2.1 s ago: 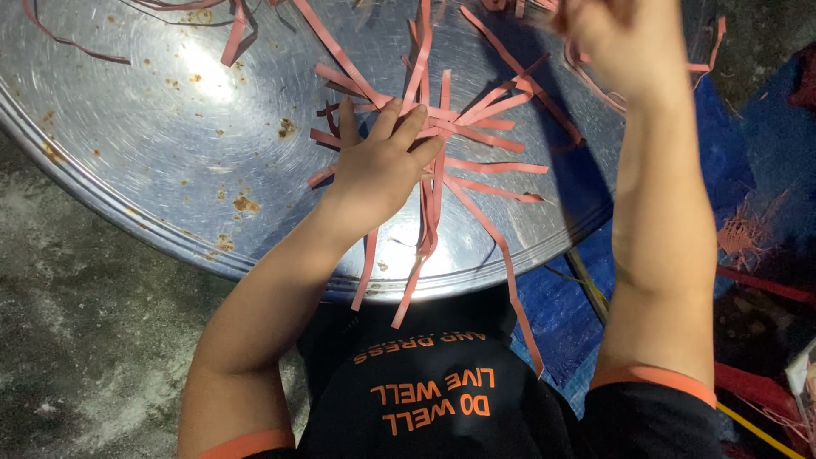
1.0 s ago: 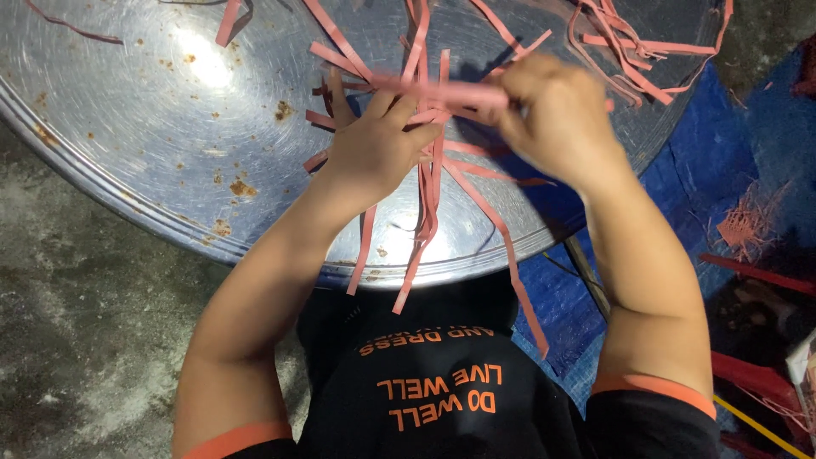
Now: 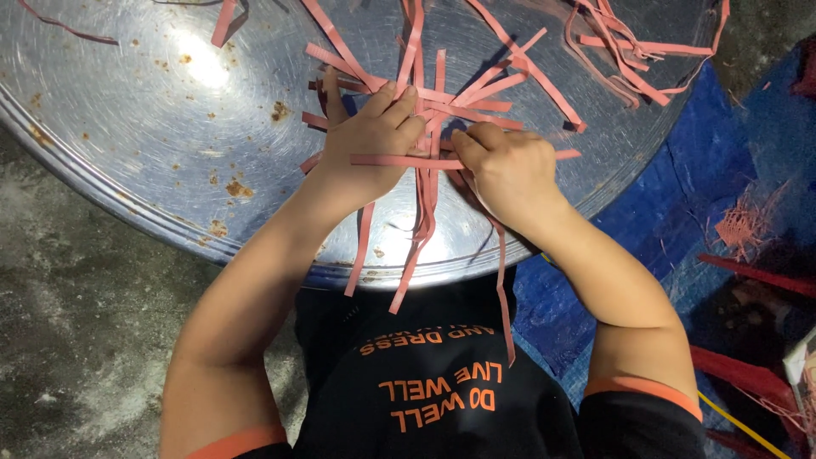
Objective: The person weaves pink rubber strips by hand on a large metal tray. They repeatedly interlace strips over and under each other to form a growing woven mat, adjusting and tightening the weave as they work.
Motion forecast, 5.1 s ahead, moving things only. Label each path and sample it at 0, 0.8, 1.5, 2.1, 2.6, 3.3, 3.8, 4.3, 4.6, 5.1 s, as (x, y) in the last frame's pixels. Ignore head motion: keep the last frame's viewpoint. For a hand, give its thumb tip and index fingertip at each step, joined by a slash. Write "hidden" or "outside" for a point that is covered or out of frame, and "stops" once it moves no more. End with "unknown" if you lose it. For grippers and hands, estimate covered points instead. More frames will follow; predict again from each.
woven mat of pink strips: (427, 117) (423, 120) (428, 119) (423, 118) (423, 118) (425, 121) (406, 117) (406, 123) (406, 122) (419, 115)
pink rubber strip: (463, 163) (461, 141) (464, 128) (462, 135) (460, 136) (466, 138) (462, 141) (461, 134) (462, 132) (519, 114)
left hand: (411, 137)/(410, 137) (373, 137)/(399, 135) (393, 123)/(399, 128) (393, 123)/(392, 137) (392, 119)/(401, 119) (380, 119)/(412, 99) (367, 133)/(370, 143) (376, 168)/(364, 180) (374, 166)/(367, 170) (359, 122)/(370, 120)
right hand: (470, 148)/(456, 138) (459, 148)/(440, 124) (452, 146)/(440, 111) (454, 146)/(433, 111) (456, 145)/(436, 110) (463, 143)/(436, 119) (450, 147)/(436, 119) (446, 145)/(432, 118) (448, 143)/(435, 115) (505, 114)/(480, 86)

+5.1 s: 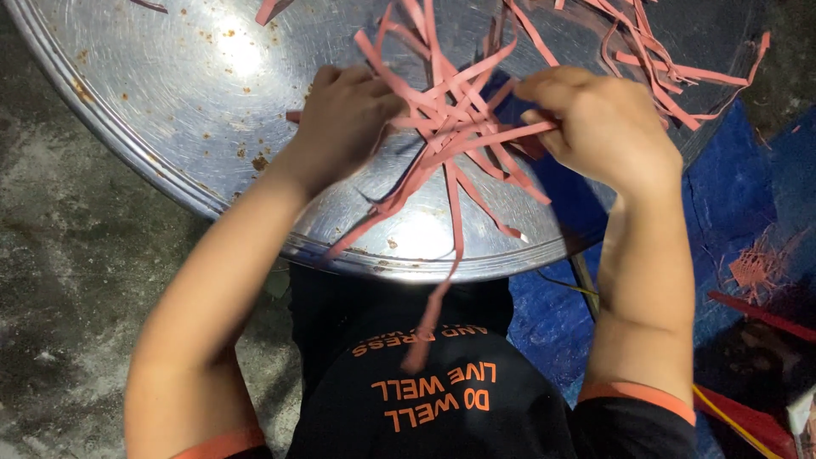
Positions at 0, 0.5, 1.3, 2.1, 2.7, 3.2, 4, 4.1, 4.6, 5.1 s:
woven mat of pink strips: (449, 117) (450, 120) (437, 133) (450, 132) stops
pink rubber strip: (548, 126) (529, 159) (507, 119) (521, 131) (500, 130) (501, 129) (506, 155) (505, 159) (496, 167) (494, 165)
left hand: (389, 118)/(400, 117) (391, 81)/(406, 84) (385, 179)/(403, 183) (425, 125)/(423, 97) (392, 135)/(426, 112) (393, 137)/(425, 119) (438, 140)/(436, 119) stops
right hand: (535, 124)/(513, 95) (510, 158)/(487, 141) (509, 127)/(472, 85) (503, 138)/(498, 109) (488, 121)/(481, 118) (502, 125)/(485, 122) (476, 158)/(477, 139) (475, 163)/(474, 139) (470, 166)/(467, 142) (468, 164)/(467, 140)

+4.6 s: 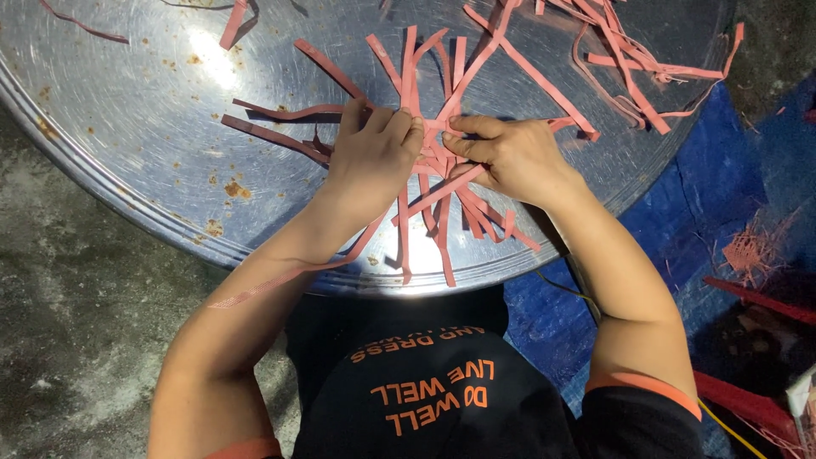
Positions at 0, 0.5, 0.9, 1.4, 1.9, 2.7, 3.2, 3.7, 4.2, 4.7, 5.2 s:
pink rubber strip: (479, 170) (478, 168) (482, 174) (479, 179) (480, 178) (542, 56) (514, 57) (494, 41) (490, 43) (549, 77) (489, 45)
left hand: (422, 150)/(416, 129) (422, 146)/(419, 123) (421, 118)/(452, 115) (412, 109)/(435, 122) (421, 95)/(419, 115) (408, 153)/(429, 137) (398, 169)/(430, 134) (405, 167)/(429, 132) (416, 171)/(428, 134) (435, 180)/(431, 136) (405, 153)/(430, 142)
right hand: (453, 171)/(449, 146) (452, 168)/(449, 144) (469, 156)/(452, 144) (489, 166)/(447, 145) (486, 169)/(446, 143) (553, 59)/(544, 54) (519, 59)/(507, 54) (464, 55)/(479, 60) (462, 56)/(492, 56) (554, 80)/(546, 85) (480, 51)/(489, 54)

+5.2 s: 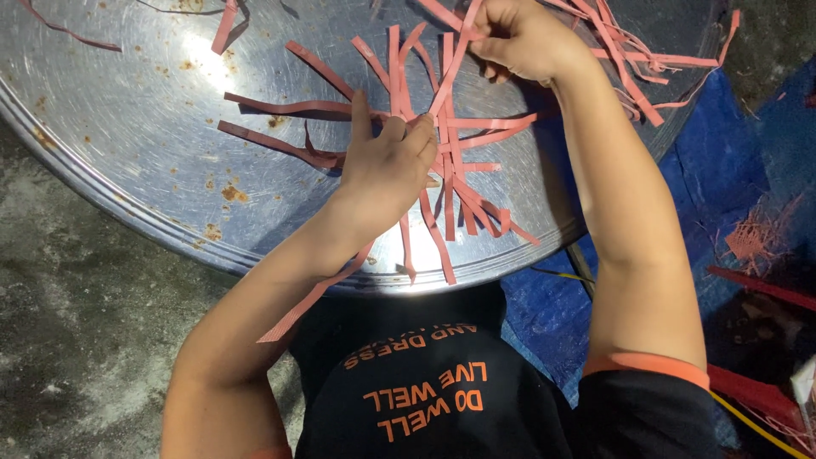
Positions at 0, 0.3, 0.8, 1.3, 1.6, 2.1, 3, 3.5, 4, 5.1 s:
pink rubber strip: (482, 38) (468, 37) (464, 42) (482, 35) (485, 33) (529, 12) (477, 49) (475, 85) (465, 93) (478, 115)
long pink rubber strip: hidden hidden hidden (520, 93) (521, 95) (525, 51) stops
left hand: (400, 150)/(424, 139) (399, 154)/(424, 140) (404, 150)/(428, 135) (408, 163)/(458, 135) (409, 160)/(457, 135) (408, 159)/(457, 136) (411, 163)/(456, 137) (414, 160)/(457, 137) (413, 159)/(457, 139) (405, 154)/(460, 140)
right hand: (473, 44)/(482, 47) (458, 43)/(454, 39) (443, 57)/(448, 51) (471, 43)/(473, 56) (481, 42)/(485, 52) (532, 10)/(533, 19) (466, 44)/(466, 51) (459, 78)/(448, 83) (462, 82)/(447, 83) (484, 113)/(484, 112)

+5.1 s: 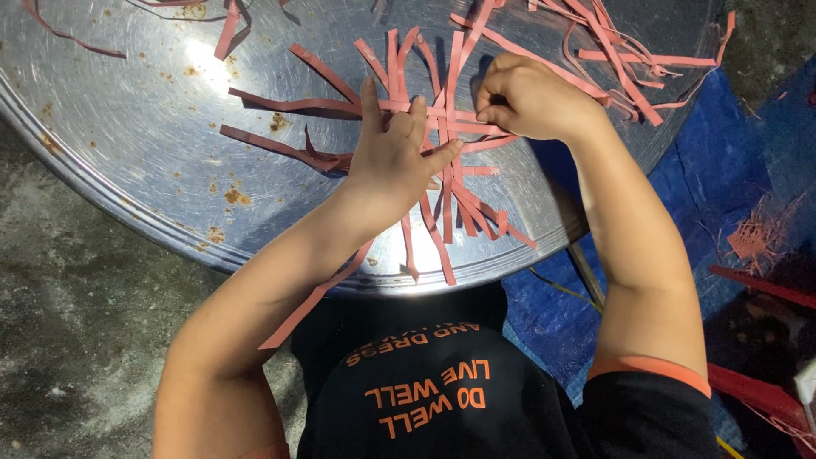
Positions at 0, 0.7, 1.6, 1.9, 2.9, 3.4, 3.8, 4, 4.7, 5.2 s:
pink rubber strip: (477, 117) (470, 112) (461, 116) stops
left hand: (405, 156)/(459, 142) (411, 158)/(459, 143) (401, 153)/(461, 139) (399, 166)/(441, 149) (422, 180)/(407, 159) stops
right hand: (483, 115)/(483, 114) (462, 110)/(465, 105) (418, 114)/(414, 104) (419, 104)/(418, 100) (421, 111)/(394, 104) (419, 108)/(419, 97) (421, 102)/(386, 66) (416, 100)/(395, 73) (399, 115)/(423, 90) (401, 108)/(426, 89)

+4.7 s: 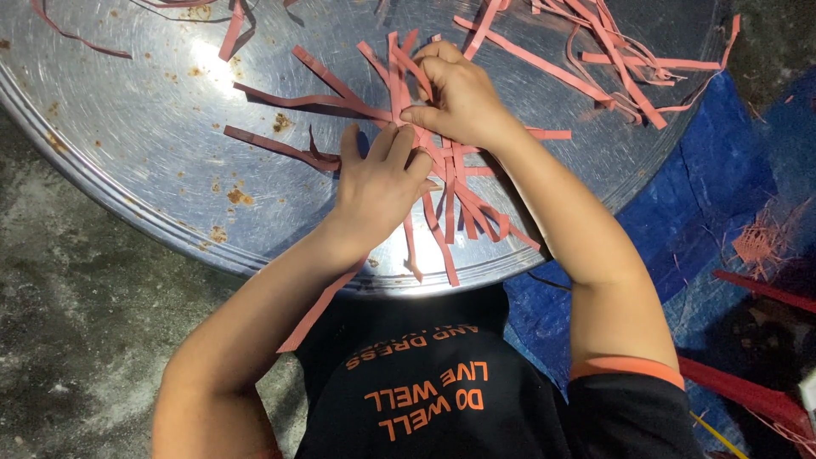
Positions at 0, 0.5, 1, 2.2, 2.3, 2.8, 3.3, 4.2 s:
pink rubber strip: (464, 115) (462, 115) (464, 116) (459, 112) (457, 109) (461, 109) (459, 102) (452, 99)
right hand: (404, 119)/(428, 94) (405, 112)/(431, 93) (417, 88)/(404, 65) (416, 103)/(406, 87) (416, 103)/(415, 93) (424, 92)/(443, 92) (417, 79)/(421, 71) (433, 64)/(429, 80)

